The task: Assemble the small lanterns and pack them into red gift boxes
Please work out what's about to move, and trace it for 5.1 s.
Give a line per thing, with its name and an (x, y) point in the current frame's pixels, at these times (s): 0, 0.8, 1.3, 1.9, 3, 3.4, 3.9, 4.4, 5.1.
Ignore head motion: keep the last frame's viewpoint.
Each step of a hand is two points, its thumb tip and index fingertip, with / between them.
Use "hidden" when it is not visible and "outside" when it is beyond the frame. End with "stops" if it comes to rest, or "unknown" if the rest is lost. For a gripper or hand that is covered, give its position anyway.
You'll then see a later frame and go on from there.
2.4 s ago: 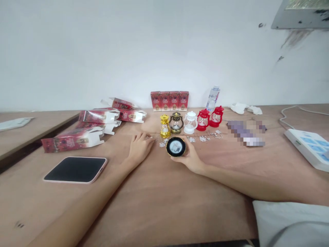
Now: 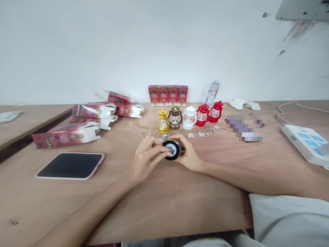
silver button battery: hidden hidden (151, 133) (150, 133) (150, 131) (170, 143) (171, 148) stops
left hand: (168, 152)/(170, 152) (149, 131)/(149, 131) (149, 133)/(150, 134) (151, 135)/(150, 136) (152, 132)/(151, 133) (168, 144)/(169, 144) (170, 149)/(171, 149) stops

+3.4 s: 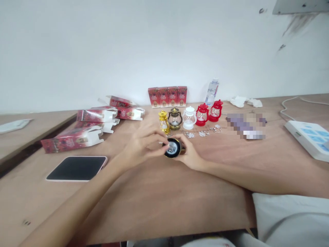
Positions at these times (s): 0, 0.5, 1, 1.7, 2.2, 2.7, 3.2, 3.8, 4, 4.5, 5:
bronze lantern with gold cap: (173, 148) (174, 148) (173, 148) (174, 148) (173, 148) (176, 141) (179, 139) (174, 143) (174, 144) (173, 147) (173, 148)
white battery cover: (160, 142) (160, 142) (160, 142) (160, 142) (160, 142) (160, 142) (161, 142) (156, 138) (164, 140) (166, 145) (168, 148)
silver button battery: (168, 144) (170, 149) (171, 150) (171, 149) (171, 149) (176, 143) (179, 139) (174, 144) (173, 145) hidden hidden
left hand: (167, 146)/(168, 145) (169, 150)/(170, 150) (168, 151)/(170, 152) (168, 150)/(170, 150) (170, 148)/(167, 140) (149, 136)/(149, 135) (163, 144)/(162, 142) (156, 137)/(159, 136) (163, 142)/(164, 138) (163, 144)/(170, 141) (168, 147)/(168, 144)
right hand: (169, 158)/(171, 140) (169, 158)/(171, 141) (169, 158)/(170, 141) (170, 157)/(170, 140) (169, 157)/(170, 140) (171, 153)/(174, 136) (171, 151)/(177, 136) (170, 155)/(173, 138) (170, 156)/(172, 139) (171, 158)/(171, 140) (169, 158)/(170, 141)

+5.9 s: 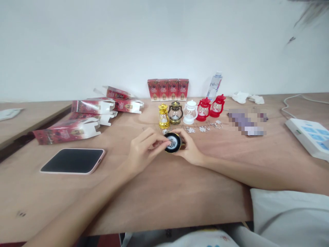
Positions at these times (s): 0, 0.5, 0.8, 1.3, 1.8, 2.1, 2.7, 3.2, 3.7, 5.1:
bronze lantern with gold cap: (173, 143) (174, 142) (175, 141) (175, 143) (174, 143) (173, 144) (173, 146) (175, 150) (175, 149) (178, 141)
white battery cover: (172, 143) (173, 141) (173, 141) (174, 143) (173, 143) (171, 144) (171, 146) (173, 152) (174, 151) (178, 141)
left hand: (168, 142)/(167, 142) (167, 149)/(177, 147) (164, 150)/(177, 154) (173, 152)/(174, 156) (169, 143)/(170, 144) (168, 140)/(169, 141) (172, 145)/(174, 137) (176, 148)/(174, 145) (177, 153)/(175, 145) (148, 127)/(146, 129)

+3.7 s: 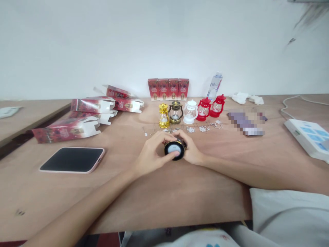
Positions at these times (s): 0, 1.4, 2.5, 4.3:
bronze lantern with gold cap: (175, 149) (178, 141) (177, 141) (176, 143)
white battery cover: (174, 150) (178, 141) (177, 141) (176, 143)
left hand: (178, 152)/(176, 144) (149, 127)/(147, 129) (145, 133)/(145, 133) (145, 132)/(148, 132)

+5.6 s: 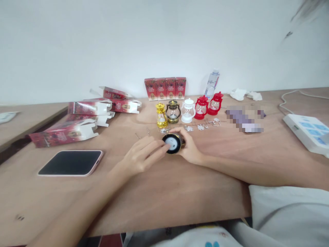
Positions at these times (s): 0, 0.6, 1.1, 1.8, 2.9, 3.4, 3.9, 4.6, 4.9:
bronze lantern with gold cap: (173, 143) (173, 142) (173, 142) (173, 142) (173, 137) (173, 137) (173, 136) (174, 130) (173, 132)
white battery cover: (172, 143) (171, 143) (171, 143) (171, 143) (173, 137) (173, 137) (173, 136) hidden hidden
left hand: (163, 152)/(171, 148) (161, 148)/(168, 147) (163, 149)/(170, 148) (164, 148)/(170, 147) (148, 131)/(150, 129) (146, 137)/(145, 139) (143, 138)/(143, 141) (142, 124)/(137, 128) (149, 128)/(148, 137)
right hand: (169, 150)/(171, 134) (169, 149)/(171, 134) (169, 150)/(171, 134) (169, 150)/(171, 134) (170, 148)/(172, 130) (169, 148)/(172, 131) (168, 148)/(171, 131) (178, 129)/(175, 126) (176, 130)/(177, 125)

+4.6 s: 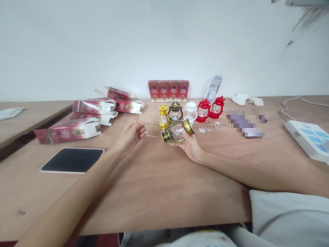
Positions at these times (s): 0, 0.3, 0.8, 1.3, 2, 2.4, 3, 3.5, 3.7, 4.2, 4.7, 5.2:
bronze lantern with gold cap: (177, 132) (175, 134) (174, 135) (175, 135) (174, 135) (174, 135) (174, 135) (172, 135) (167, 137) (165, 141) (168, 144) (168, 142)
thin wire lantern handle: (150, 131) (154, 138) (156, 137) (156, 138) (157, 139) (157, 140) (157, 141) (149, 136) (144, 134) (170, 141) (171, 149) (171, 145)
left hand: (146, 124)/(140, 128) (152, 128)/(151, 137) (155, 129)/(154, 139) (157, 131)/(154, 140) (158, 132)/(155, 140) (158, 134)/(156, 143) (158, 134)/(156, 142) (152, 129)/(149, 136) (145, 122)/(141, 129) (168, 156)/(175, 154) (127, 140)/(133, 132) (73, 128)/(80, 119)
right hand: (181, 131)/(177, 128) (179, 131)/(179, 126) (179, 131)/(180, 129) (181, 129)/(179, 127) (181, 128)/(178, 127) (181, 127)/(177, 128) (181, 128)/(177, 128) (177, 134)/(179, 130) (171, 143)/(176, 135) (164, 157)/(166, 137) (163, 157)/(167, 139) (171, 156)/(181, 129)

